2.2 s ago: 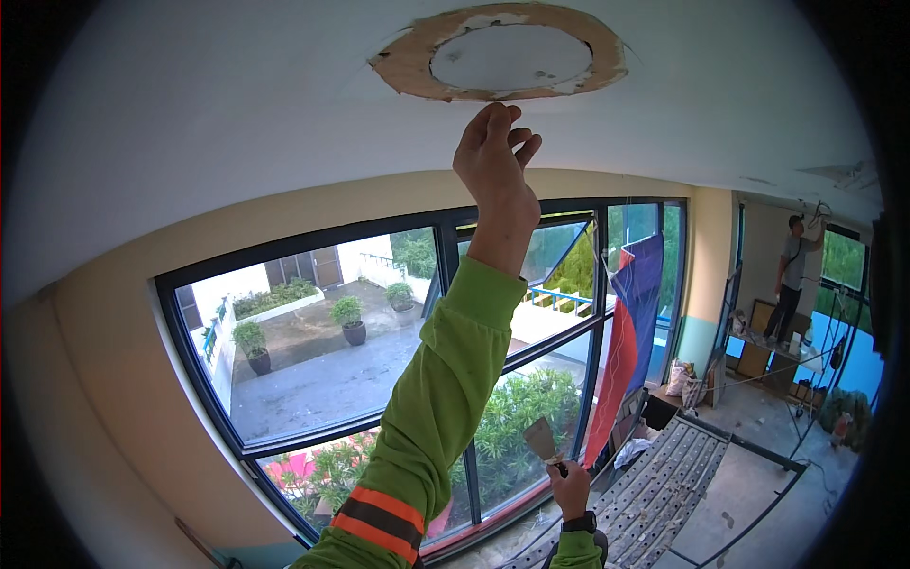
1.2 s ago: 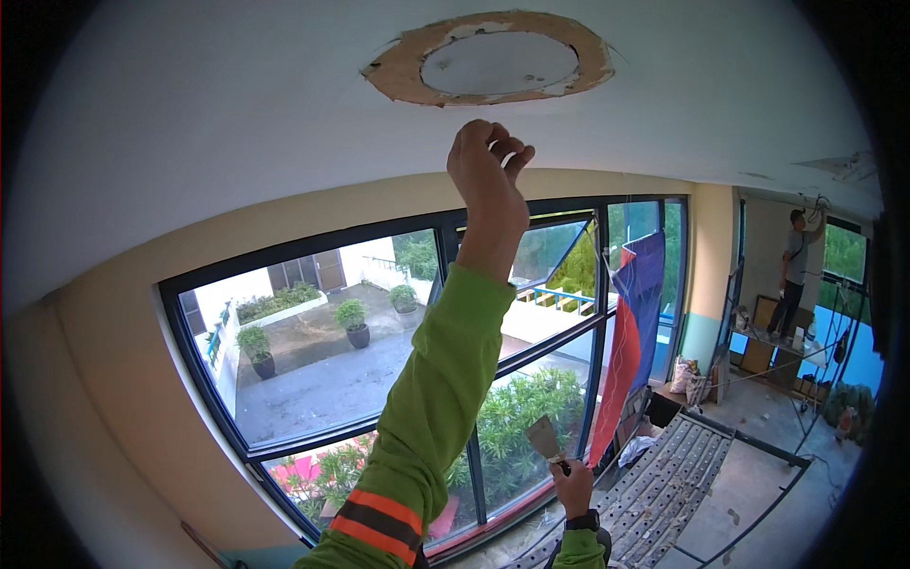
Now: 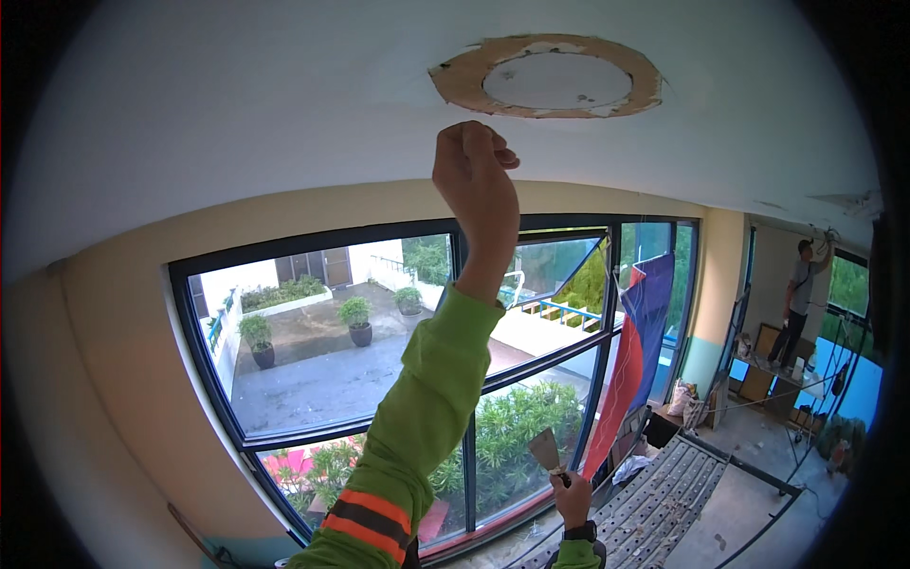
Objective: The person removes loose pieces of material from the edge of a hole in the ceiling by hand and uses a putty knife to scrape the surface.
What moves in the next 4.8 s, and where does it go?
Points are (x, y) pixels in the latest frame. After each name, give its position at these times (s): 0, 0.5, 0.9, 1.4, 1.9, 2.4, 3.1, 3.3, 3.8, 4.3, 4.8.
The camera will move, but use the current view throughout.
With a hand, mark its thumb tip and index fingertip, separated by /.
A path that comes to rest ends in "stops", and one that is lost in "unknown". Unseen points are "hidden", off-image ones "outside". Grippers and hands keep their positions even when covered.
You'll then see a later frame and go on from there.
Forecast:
left hand: (481, 129)/(490, 134) (495, 120)/(495, 116) (494, 119)/(493, 114) (491, 120)/(493, 123) (487, 120)/(492, 121) (485, 115)/(487, 117) (482, 130)/(478, 123) (475, 116)/(475, 110) (470, 113)/(471, 114) (466, 111)/(470, 112) (467, 127)/(469, 128)

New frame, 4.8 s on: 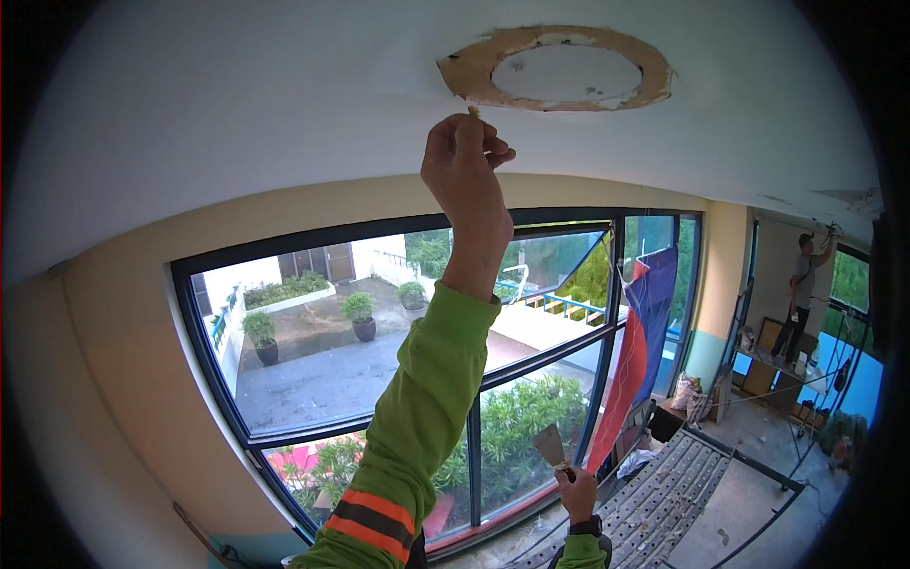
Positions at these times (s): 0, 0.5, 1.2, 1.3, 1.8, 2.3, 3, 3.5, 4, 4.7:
putty knife with black handle: (557, 459) (556, 460) (556, 460) (557, 460) (557, 459) (557, 460) (557, 461) (559, 395) (489, 425) (483, 429)
left hand: (475, 120)/(477, 121) (473, 106)/(475, 104) (470, 105)/(474, 105) (470, 103)/(475, 103) (468, 102)/(473, 104) (470, 102)/(470, 100) (498, 133)/(502, 134) (513, 373)/(506, 354) (492, 419)/(500, 425) (485, 422)/(494, 429)

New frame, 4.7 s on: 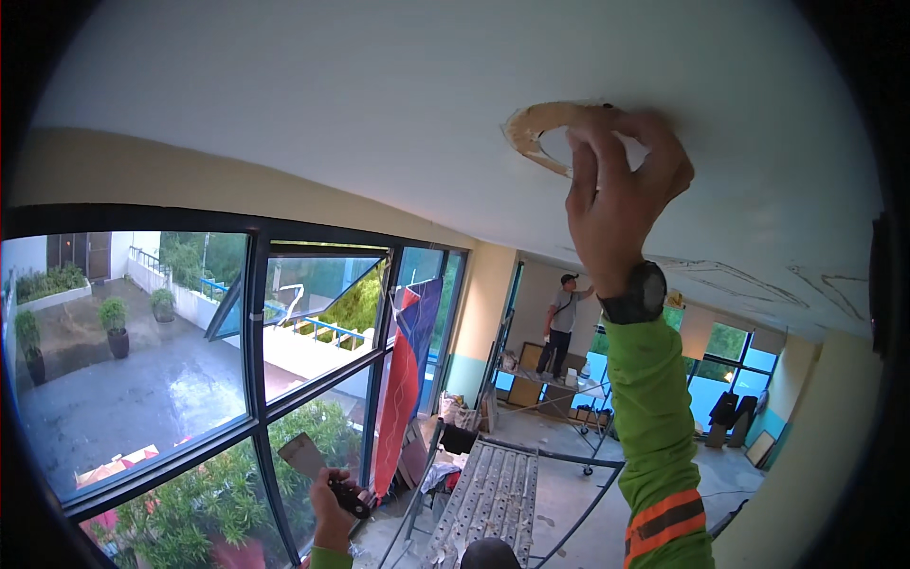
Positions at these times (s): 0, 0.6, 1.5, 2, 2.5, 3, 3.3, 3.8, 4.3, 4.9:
right hand: (578, 142)/(581, 128) (561, 128)/(567, 107) (553, 124)/(545, 113) (523, 125)/(536, 119) (548, 133)/(554, 128) (566, 182)/(574, 173) (637, 160)/(656, 157) (638, 139)/(654, 141) (631, 140)/(644, 148) (631, 138)/(645, 139)

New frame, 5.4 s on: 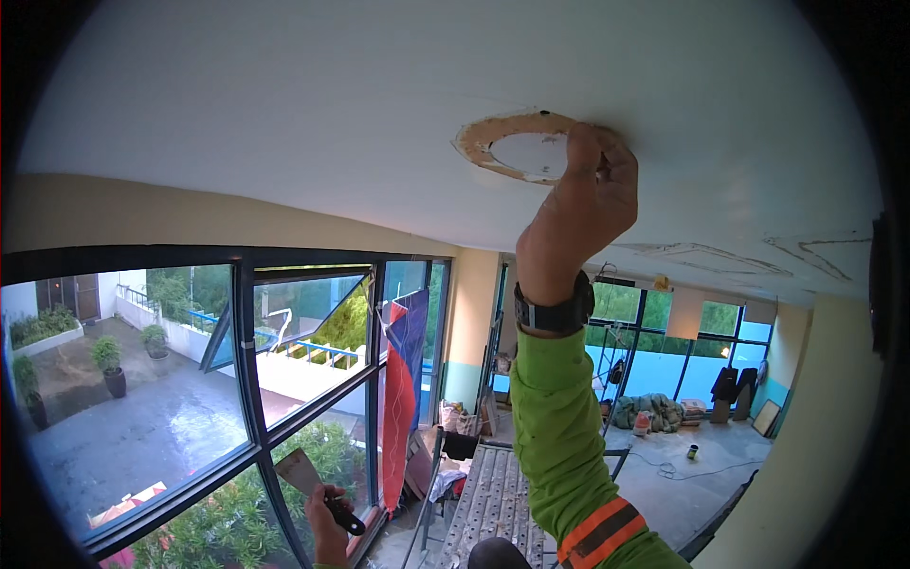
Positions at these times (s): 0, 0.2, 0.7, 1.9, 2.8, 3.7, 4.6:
right hand: (577, 133)/(583, 138) (579, 135)/(584, 138) (577, 139)/(579, 142) (557, 136)/(574, 135) (628, 174)/(641, 164) (611, 141)/(615, 139) (608, 144)/(613, 140)

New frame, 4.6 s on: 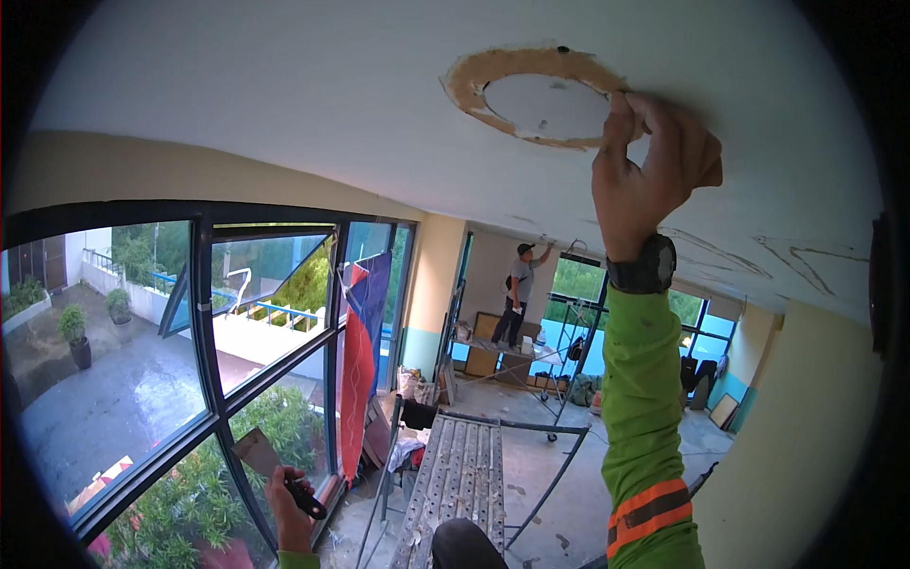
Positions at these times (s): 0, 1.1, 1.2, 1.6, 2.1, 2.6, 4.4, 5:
left hand: (276, 467)/(289, 472) (272, 467)/(284, 471) (272, 467)/(284, 471) (275, 468)/(287, 473) (273, 467)/(286, 473) (276, 467)/(288, 472) (266, 466)/(278, 470) (257, 462)/(270, 468)
right hand: (614, 108)/(623, 103) (593, 131)/(610, 119) (597, 126)/(613, 117) (594, 117)/(606, 113) (603, 114)/(611, 110) (600, 114)/(606, 109) (620, 111)/(590, 113) (585, 102)/(560, 96)

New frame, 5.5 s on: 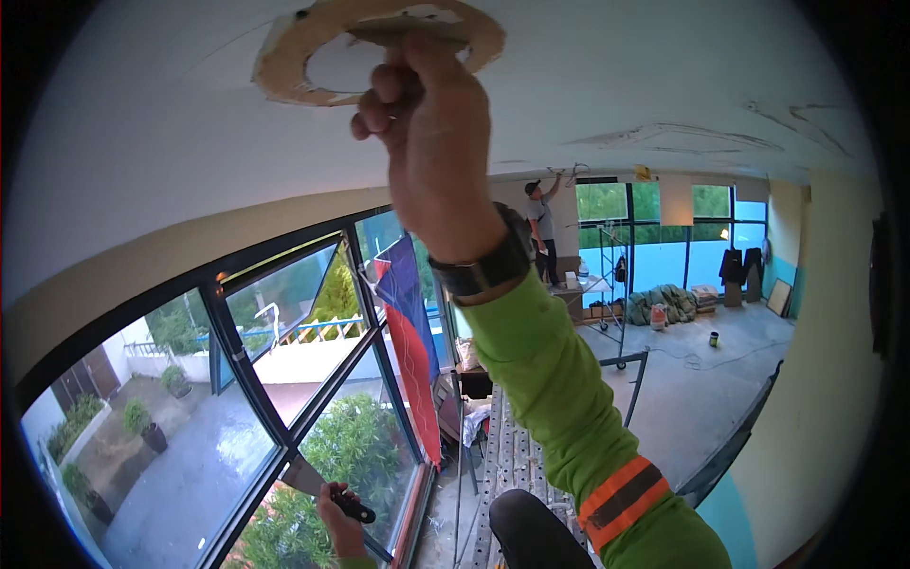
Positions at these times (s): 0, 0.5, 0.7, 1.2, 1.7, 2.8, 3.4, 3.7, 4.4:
round white-painted paper piece: (381, 46) (381, 86) (379, 116) (384, 300) hidden hidden hidden hidden hidden
thin torn paper strip: hidden hidden hidden hidden hidden (416, 96) (465, 99) (487, 120) hidden
right hand: (417, 37)/(396, 64) (412, 108)/(411, 146) (406, 146)/(410, 184) (398, 282)/(407, 307) (416, 106)/(411, 114) (419, 95)/(421, 106) (478, 112)/(479, 128) (507, 136)/(507, 154) (443, 77)/(423, 89)

